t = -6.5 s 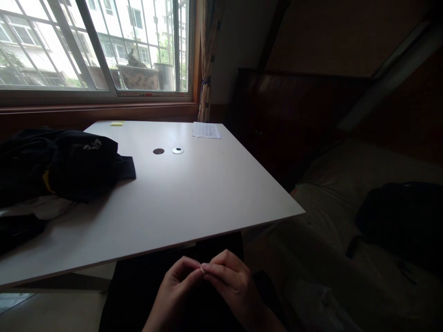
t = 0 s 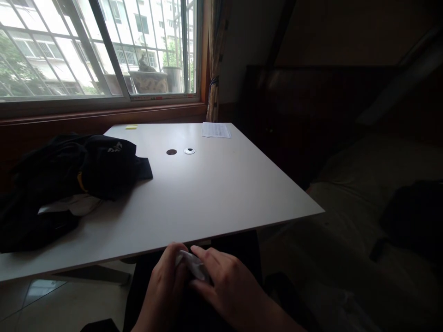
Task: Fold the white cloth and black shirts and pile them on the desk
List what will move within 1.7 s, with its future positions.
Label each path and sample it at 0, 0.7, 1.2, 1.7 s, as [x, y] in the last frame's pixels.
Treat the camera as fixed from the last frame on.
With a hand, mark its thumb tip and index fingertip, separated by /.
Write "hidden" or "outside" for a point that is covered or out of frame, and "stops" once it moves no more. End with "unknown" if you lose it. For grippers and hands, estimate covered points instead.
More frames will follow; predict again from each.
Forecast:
white paper tissue: [194, 266] [201, 272] [197, 261] [215, 262]
left hand: [183, 259]/[187, 256] [203, 271]/[206, 273] [198, 249]/[196, 257] [222, 251]/[220, 256]
right hand: [191, 286]/[189, 254] [209, 265]/[206, 272] [219, 248]/[217, 255] [226, 274]/[224, 274]

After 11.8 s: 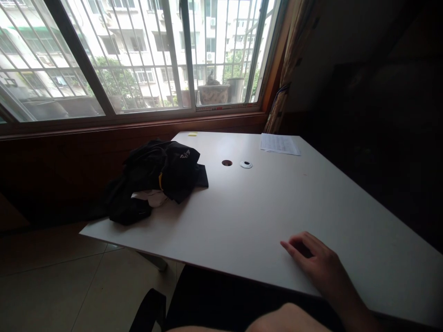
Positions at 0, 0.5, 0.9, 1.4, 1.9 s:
right hand: [286, 245]/[291, 251] [286, 243]/[292, 251] [286, 242]/[290, 250] [283, 243]/[278, 222] [248, 220]/[244, 191]

